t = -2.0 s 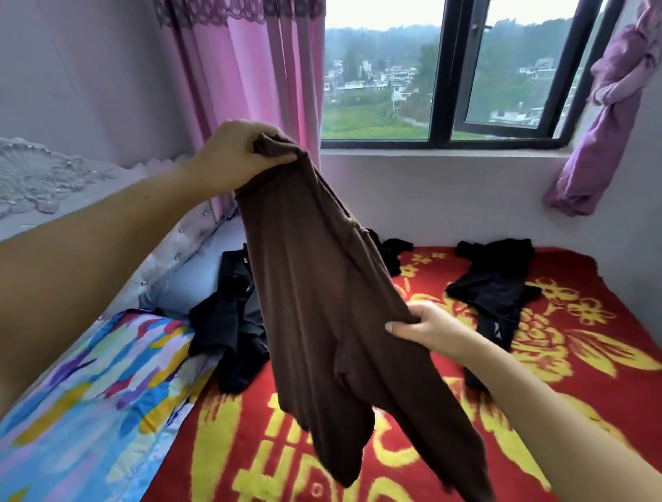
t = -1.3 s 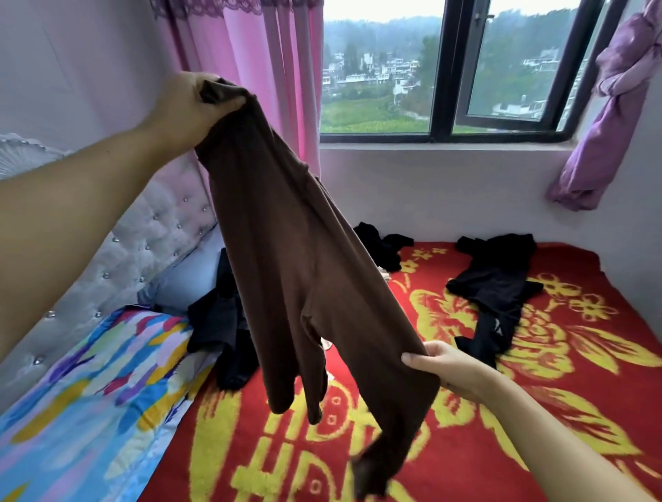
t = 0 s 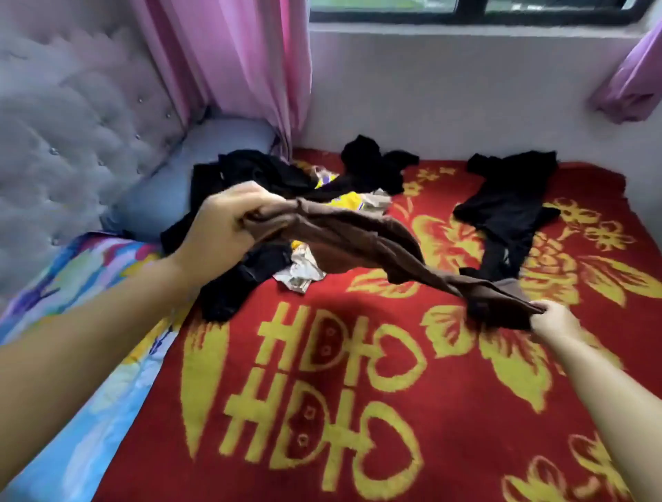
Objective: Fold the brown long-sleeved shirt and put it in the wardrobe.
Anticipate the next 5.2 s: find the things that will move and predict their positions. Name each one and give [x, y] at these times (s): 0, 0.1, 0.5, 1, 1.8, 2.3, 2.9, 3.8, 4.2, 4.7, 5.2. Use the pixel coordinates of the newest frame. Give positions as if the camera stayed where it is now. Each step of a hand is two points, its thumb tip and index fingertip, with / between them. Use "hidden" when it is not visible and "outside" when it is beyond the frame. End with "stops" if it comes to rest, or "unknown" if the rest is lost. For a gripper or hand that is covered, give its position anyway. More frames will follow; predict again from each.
brown long-sleeved shirt: [357, 240] [354, 318] [354, 396] [352, 387] [355, 363] [357, 359] [357, 359] [350, 382] stops
left hand: [290, 215]/[294, 205] [285, 340]/[293, 335] outside outside [341, 351]/[329, 339] [321, 411]/[321, 418] [328, 421]/[340, 390] [336, 381]/[330, 360] [338, 423]/[333, 391] [312, 438]/[333, 414] [309, 365]/[305, 357]
right hand: [533, 322]/[522, 311] [521, 375]/[515, 364] [489, 374]/[488, 371] [347, 397]/[348, 372] [384, 383]/[384, 365] [378, 423]/[388, 407] [369, 446]/[357, 397] [367, 395]/[366, 372] [353, 436]/[359, 401] [383, 436]/[357, 408] [379, 361]/[380, 347]

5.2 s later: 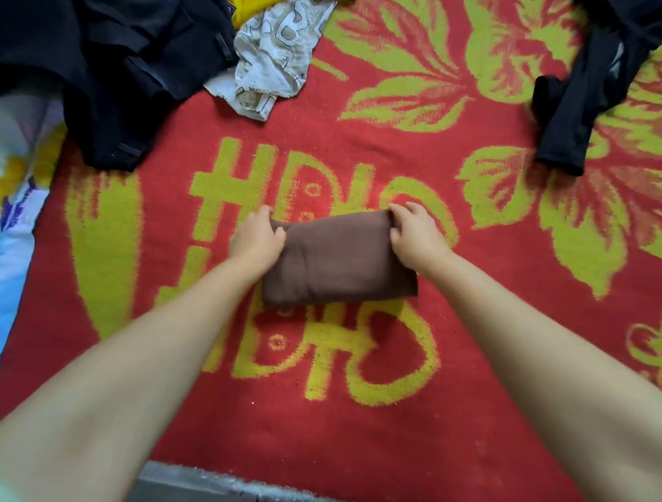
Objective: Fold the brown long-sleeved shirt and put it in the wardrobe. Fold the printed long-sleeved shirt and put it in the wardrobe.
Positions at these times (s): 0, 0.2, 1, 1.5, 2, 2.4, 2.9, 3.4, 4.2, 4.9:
brown long-sleeved shirt: [339, 258] [338, 258] [336, 255] [320, 262] outside hidden outside outside outside outside
left hand: [278, 229]/[272, 216] [338, 250]/[332, 222] [312, 307]/[323, 252] [267, 282]/[297, 224] outside unknown
right hand: [392, 224]/[392, 201] [340, 245]/[342, 216] [369, 295]/[351, 245] [357, 263]/[328, 222] outside outside outside outside outside outside

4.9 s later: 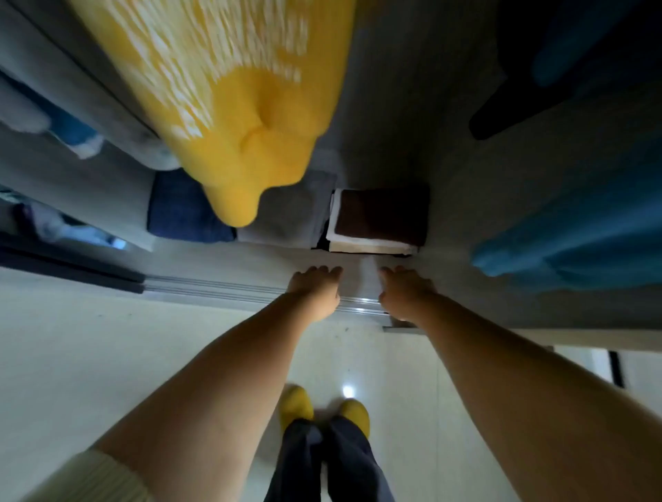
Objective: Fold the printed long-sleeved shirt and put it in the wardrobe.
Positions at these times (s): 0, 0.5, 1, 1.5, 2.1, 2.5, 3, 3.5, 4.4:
left hand: [333, 288]/[337, 265] [354, 330]/[358, 297] outside unknown
right hand: [385, 290]/[382, 267] [436, 371]/[428, 345] outside unknown

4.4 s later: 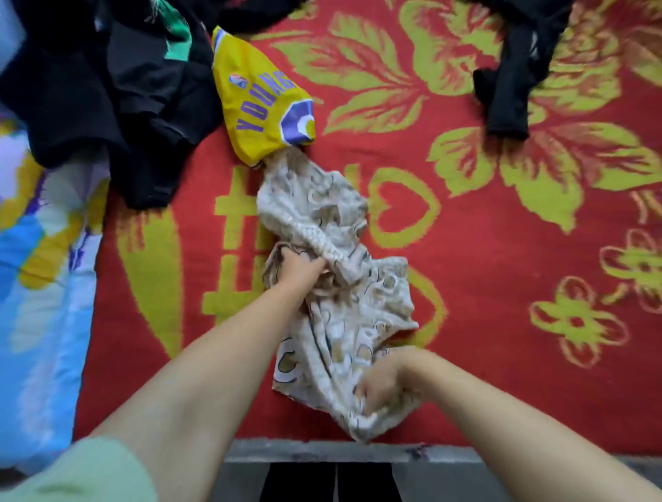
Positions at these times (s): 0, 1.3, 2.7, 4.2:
beige letter-printed shirt: [333, 290] [356, 339] outside hidden
left hand: [324, 255]/[284, 247] [300, 305]/[284, 309] unknown
right hand: [366, 409]/[372, 416] [417, 264]/[420, 246] unknown

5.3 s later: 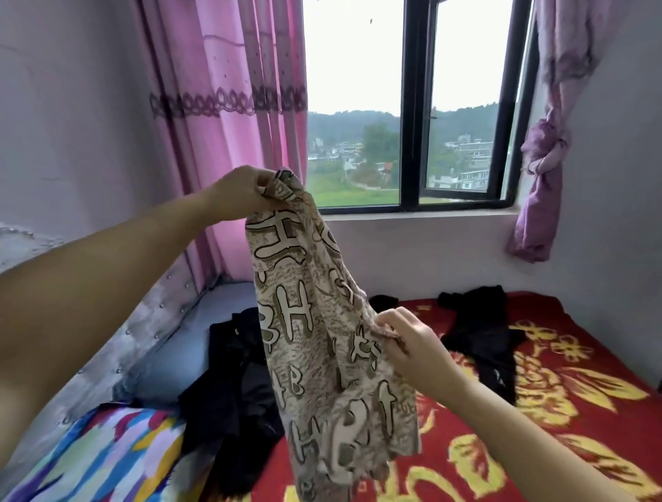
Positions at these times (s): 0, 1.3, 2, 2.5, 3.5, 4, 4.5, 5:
beige letter-printed shirt: [326, 342] [417, 314] outside outside outside outside outside outside
left hand: [289, 209]/[293, 198] [340, 227]/[340, 215] outside outside outside outside outside outside
right hand: [383, 338]/[370, 325] [527, 286]/[521, 287] outside outside outside outside outside outside

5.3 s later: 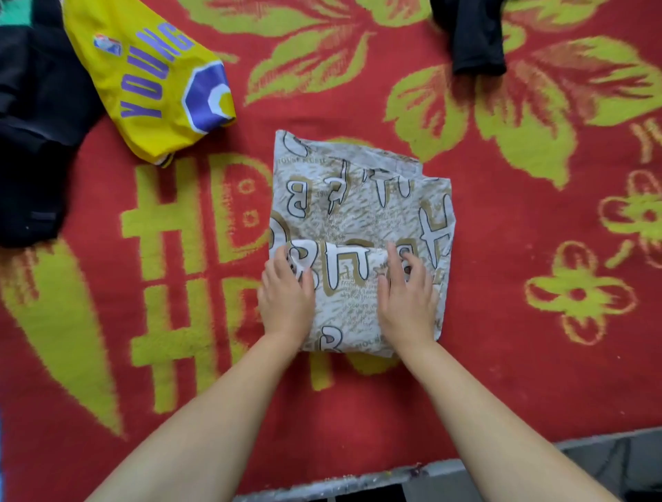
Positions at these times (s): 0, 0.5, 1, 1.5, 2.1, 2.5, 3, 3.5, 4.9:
beige letter-printed shirt: [357, 248] [361, 251] [358, 255] [354, 247] [351, 248] [349, 252] [351, 243] [312, 307] outside
left hand: [303, 264]/[282, 248] [320, 301]/[317, 255] [300, 343]/[328, 303] [306, 187]/[291, 164] [283, 228]/[261, 194] [306, 256]/[291, 221] [299, 281]/[336, 238] [251, 324]/[299, 267] outside
right hand: [387, 271]/[394, 241] [363, 306]/[367, 260] [404, 347]/[352, 300] [402, 208]/[400, 177] [417, 235]/[430, 204] [408, 257]/[418, 225] [385, 290]/[361, 237] [364, 306]/[305, 277] outside

